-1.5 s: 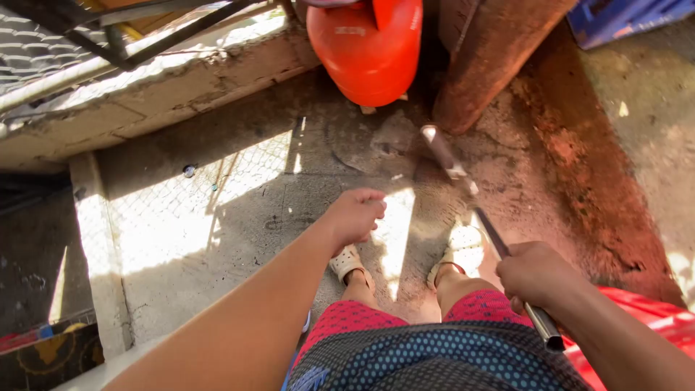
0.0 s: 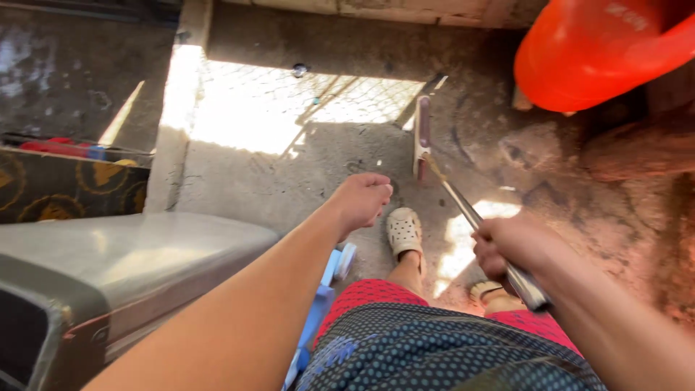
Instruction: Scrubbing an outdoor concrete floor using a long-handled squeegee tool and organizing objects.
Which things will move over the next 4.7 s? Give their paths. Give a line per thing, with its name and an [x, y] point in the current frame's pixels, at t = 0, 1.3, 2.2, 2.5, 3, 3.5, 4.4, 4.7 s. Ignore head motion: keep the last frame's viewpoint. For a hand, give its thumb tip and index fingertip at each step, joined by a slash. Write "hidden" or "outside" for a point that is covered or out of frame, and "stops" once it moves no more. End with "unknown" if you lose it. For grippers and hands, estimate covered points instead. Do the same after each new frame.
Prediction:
long-handled scrub brush with metal handle: [456, 199] [471, 31] [380, 39] [351, 39] [294, 1] [282, 6] [244, 4] outside
left hand: [393, 189]/[395, 186] [364, 109]/[365, 111] [264, 72]/[272, 74] [172, 57]/[187, 59] [143, 31]/[159, 34] [166, 27]/[183, 34] outside outside
right hand: [477, 233]/[479, 238] [480, 45]/[482, 41] [418, 51]/[426, 47] [370, 51]/[372, 54] [294, 67]/[291, 65] [297, 25]/[298, 25] [254, 24]/[254, 28] outside

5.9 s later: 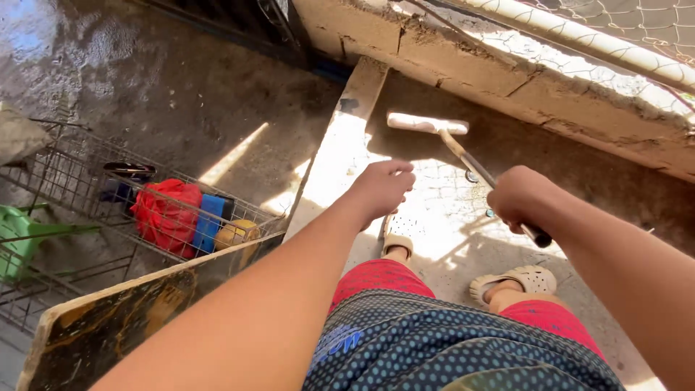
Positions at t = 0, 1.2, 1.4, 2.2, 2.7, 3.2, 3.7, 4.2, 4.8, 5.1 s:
long-handled scrub brush with metal handle: [478, 168] [443, 141] [491, 178] [545, 96] [565, 86] [568, 99] [568, 115] [548, 109] [557, 115] [591, 163]
left hand: [415, 178]/[415, 171] [381, 192]/[378, 182] [384, 193]/[386, 185] [458, 177]/[452, 171] [576, 170]/[548, 162] [585, 199]/[565, 187] [588, 207]/[565, 197] [582, 227]/[560, 217] [579, 245]/[560, 232] [579, 228]/[559, 220]
right hand: [500, 214]/[507, 215] [459, 181]/[468, 190] [521, 214]/[528, 227] [641, 101]/[596, 91] [632, 71]/[611, 68] [626, 75]/[626, 88] [628, 110]/[629, 113] [601, 108]/[614, 108] [617, 128]/[615, 131] [646, 159]/[666, 172]

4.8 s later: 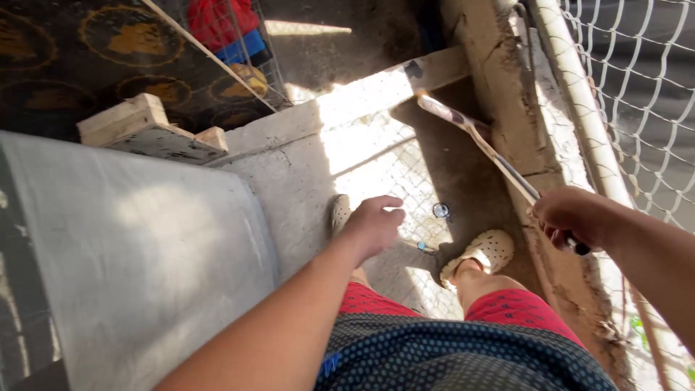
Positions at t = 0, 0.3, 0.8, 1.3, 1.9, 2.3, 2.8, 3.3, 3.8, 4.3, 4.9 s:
long-handled scrub brush with metal handle: [506, 168] [491, 224] [487, 233] [497, 242] [461, 189] [476, 270] [453, 182] [469, 185] [497, 247] [469, 220] [400, 239]
left hand: [397, 216]/[402, 209] [408, 203]/[410, 199] [387, 212]/[389, 211] [377, 227]/[378, 218] [359, 226]/[364, 222] [356, 225]/[363, 224] [358, 237]/[357, 231] [359, 223]/[363, 218] [356, 233]/[360, 226] [358, 275]/[360, 266] [306, 318]/[312, 303]
right hand: [529, 212]/[529, 219] [524, 253]/[525, 273] [505, 284]/[505, 283] [502, 297]/[500, 300] [494, 239]/[491, 238] [537, 342]/[528, 306] [497, 222]/[499, 219] [523, 228]/[513, 207] [580, 307]/[557, 281] [541, 246]/[522, 227] [470, 266]/[448, 239]

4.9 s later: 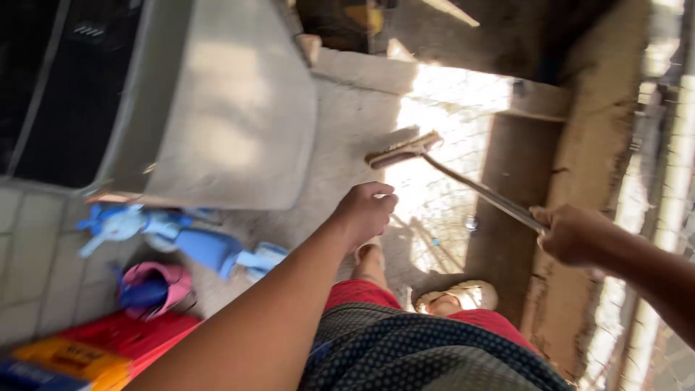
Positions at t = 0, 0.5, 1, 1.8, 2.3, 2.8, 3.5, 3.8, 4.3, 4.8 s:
long-handled scrub brush with metal handle: [485, 193] [519, 247] [606, 222] [516, 247] [513, 277] [503, 250] [496, 198] [527, 183] [532, 173] [530, 154]
left hand: [396, 199]/[396, 196] [370, 212]/[374, 206] [511, 201]/[502, 195] [515, 119]/[510, 125] [552, 161]/[546, 167] [559, 110]/[549, 121] [560, 70]/[552, 83] [574, 87]/[563, 101] [562, 66]/[552, 77] [559, 37]/[548, 49]
right hand: [545, 240]/[531, 213] [599, 296]/[582, 277] [638, 280]/[632, 270] [489, 281]/[482, 279] [472, 291]/[457, 296] [454, 252]/[449, 261] [452, 211]/[454, 212] [485, 187]/[484, 190] [502, 181]/[498, 186] [498, 167]/[495, 169]

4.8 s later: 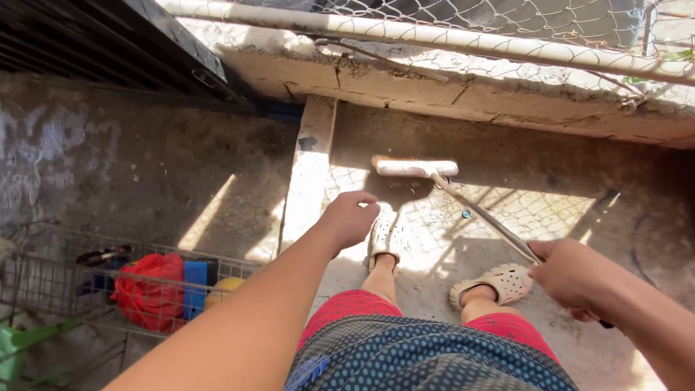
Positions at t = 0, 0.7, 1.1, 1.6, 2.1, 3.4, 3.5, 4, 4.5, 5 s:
long-handled scrub brush with metal handle: [494, 225] [454, 202] [477, 222] [546, 227] [638, 309] outside outside outside outside outside
left hand: [379, 208]/[377, 206] [354, 215]/[357, 208] [354, 232]/[359, 224] [441, 219]/[439, 211] [542, 263]/[532, 250] outside outside outside outside outside
right hand: [531, 275]/[514, 263] [481, 243]/[482, 243] [536, 277]/[521, 252] [612, 307]/[595, 267] outside outside outside outside outside outside

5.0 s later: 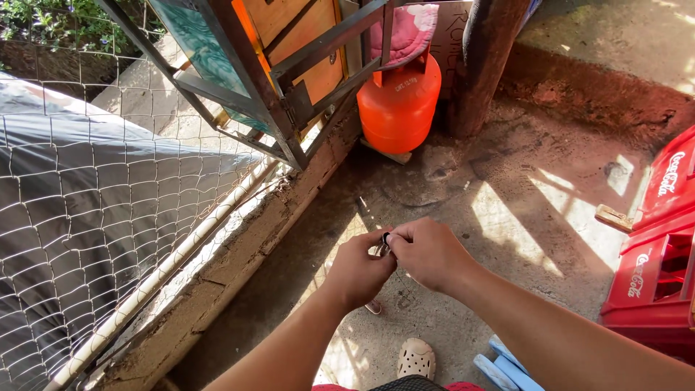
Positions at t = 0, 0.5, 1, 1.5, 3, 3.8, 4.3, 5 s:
long-handled scrub brush with metal handle: [382, 252] [279, 255] [181, 220] [162, 206] [204, 264] [479, 186] [521, 163] [509, 32]
left hand: [393, 257]/[397, 233] [287, 216]/[296, 205] [192, 187]/[197, 172] [167, 166]/[166, 156] [168, 236]/[188, 251] [420, 197]/[411, 213] [465, 132]/[453, 151] [396, 19]/[404, 44]
right hand: [390, 237]/[390, 253] [280, 201]/[295, 213] [165, 168]/[186, 179] [143, 157]/[157, 168] [228, 250]/[227, 252] [492, 218]/[492, 221] [534, 173]/[538, 174] [511, 20]/[500, 26]

